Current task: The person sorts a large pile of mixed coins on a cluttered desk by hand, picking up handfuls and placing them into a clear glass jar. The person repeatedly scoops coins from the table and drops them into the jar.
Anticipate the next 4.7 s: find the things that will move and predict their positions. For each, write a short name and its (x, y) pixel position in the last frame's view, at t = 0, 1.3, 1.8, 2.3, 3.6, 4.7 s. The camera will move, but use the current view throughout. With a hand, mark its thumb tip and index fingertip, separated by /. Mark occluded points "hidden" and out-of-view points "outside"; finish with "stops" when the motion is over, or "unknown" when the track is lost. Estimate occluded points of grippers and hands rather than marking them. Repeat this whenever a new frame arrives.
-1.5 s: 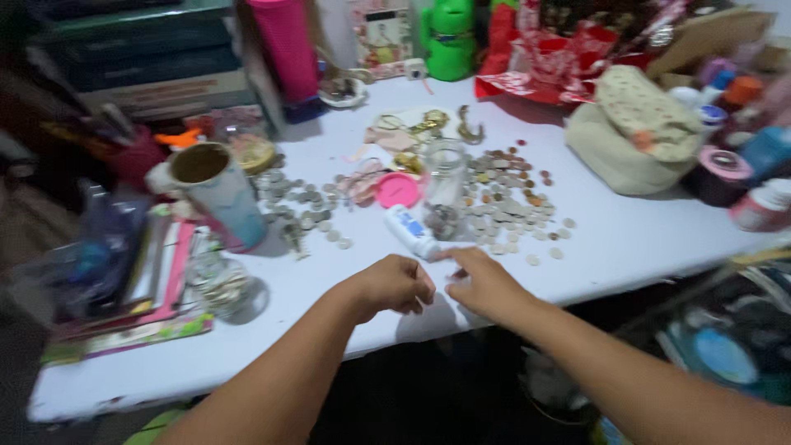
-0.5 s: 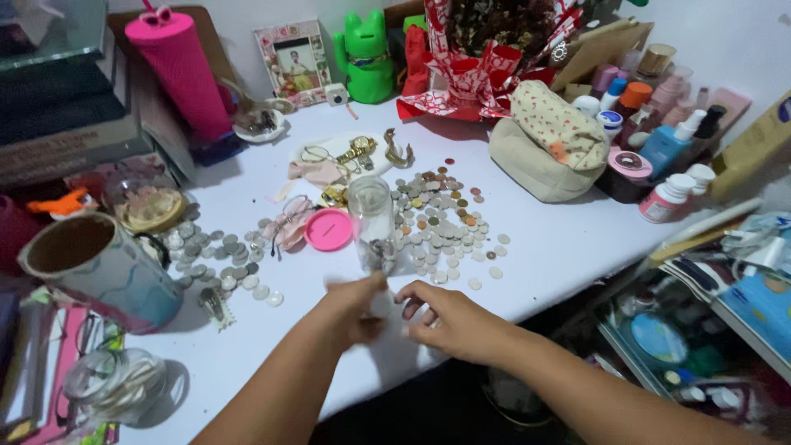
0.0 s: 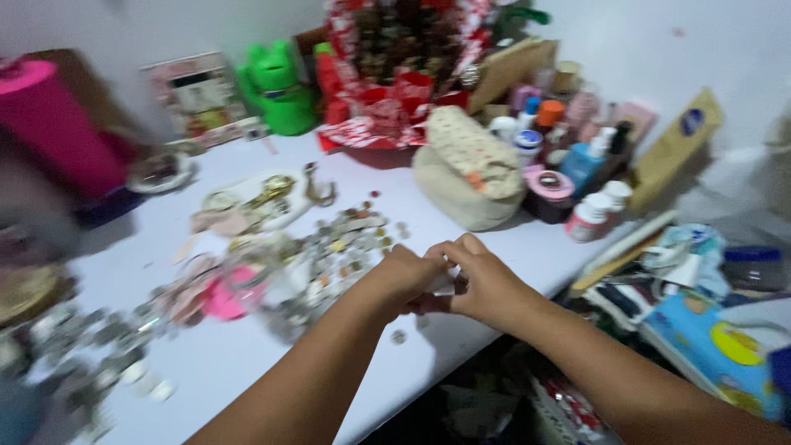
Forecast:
white baby powder bottle: (441, 281) (552, 162) (547, 170) stops
left hand: (450, 254)/(442, 282) (494, 211)/(496, 224) (447, 265)/(446, 271) (372, 341)/(372, 351) (351, 313)/(358, 318) (269, 401)/(279, 399)
right hand: (428, 311)/(427, 261) (558, 143)/(580, 121) (491, 247)/(490, 251) (426, 319)/(421, 304) (407, 323)/(405, 301) (363, 396)/(365, 387)

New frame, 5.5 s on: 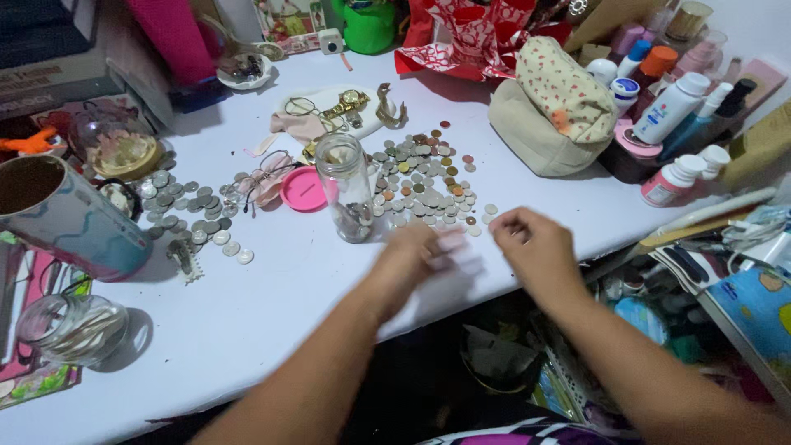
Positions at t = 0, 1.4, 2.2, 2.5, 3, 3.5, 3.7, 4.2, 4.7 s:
handful of silver coins: hidden hidden (437, 313) (432, 311) (427, 286) (422, 284) (419, 287) (416, 284) (405, 283)
left hand: (431, 231)/(451, 239) (408, 254)/(421, 260) (426, 289)/(463, 284) (419, 289)/(458, 283) (404, 268)/(441, 265) (395, 257)/(435, 255) (389, 261)/(432, 258) (390, 262)/(417, 265) (389, 254)/(410, 268)
right hand: (490, 229)/(493, 229) (443, 244)/(422, 214) (456, 262)/(434, 247) (449, 266)/(436, 253) (449, 254)/(440, 249) (439, 228)/(434, 223) (435, 226)/(429, 227) (450, 259)/(448, 250) (443, 235)/(435, 228)

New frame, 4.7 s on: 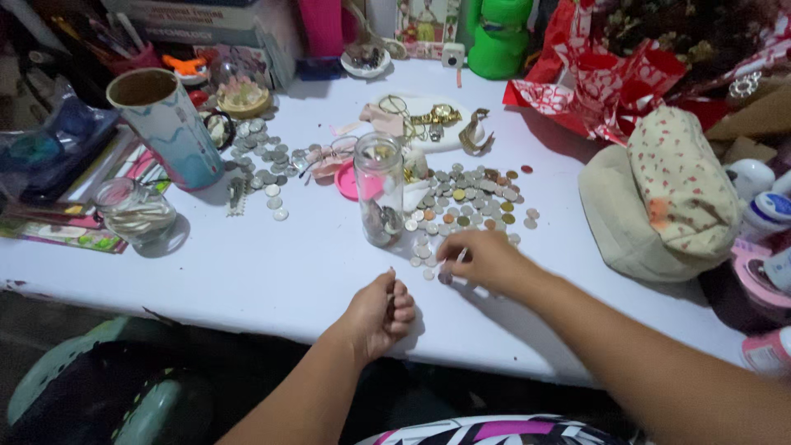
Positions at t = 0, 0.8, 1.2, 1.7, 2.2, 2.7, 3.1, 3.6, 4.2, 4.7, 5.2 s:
handful of silver coins: (391, 300) (400, 294) (411, 287) (398, 287) (401, 287) (399, 288) (406, 280) (437, 254) (436, 251) (448, 260) (440, 257)
left hand: (390, 266)/(402, 288) (407, 271)/(413, 282) (401, 253)/(433, 269) (390, 261)/(419, 270) (387, 254)/(422, 270) (393, 267)/(421, 273) (398, 257)/(430, 264) (436, 236)/(457, 237) (423, 230)/(451, 232) (440, 236)/(466, 238) (432, 233)/(454, 238)
right hand: (443, 271)/(439, 262) (463, 273)/(458, 262) (465, 276)/(465, 266) (442, 260)/(432, 242) (438, 230)/(434, 232) (462, 241)/(461, 222) (457, 230)/(460, 226) (499, 264)/(491, 238) (493, 248)/(497, 240) (492, 236)/(493, 218) (498, 254)/(500, 236)

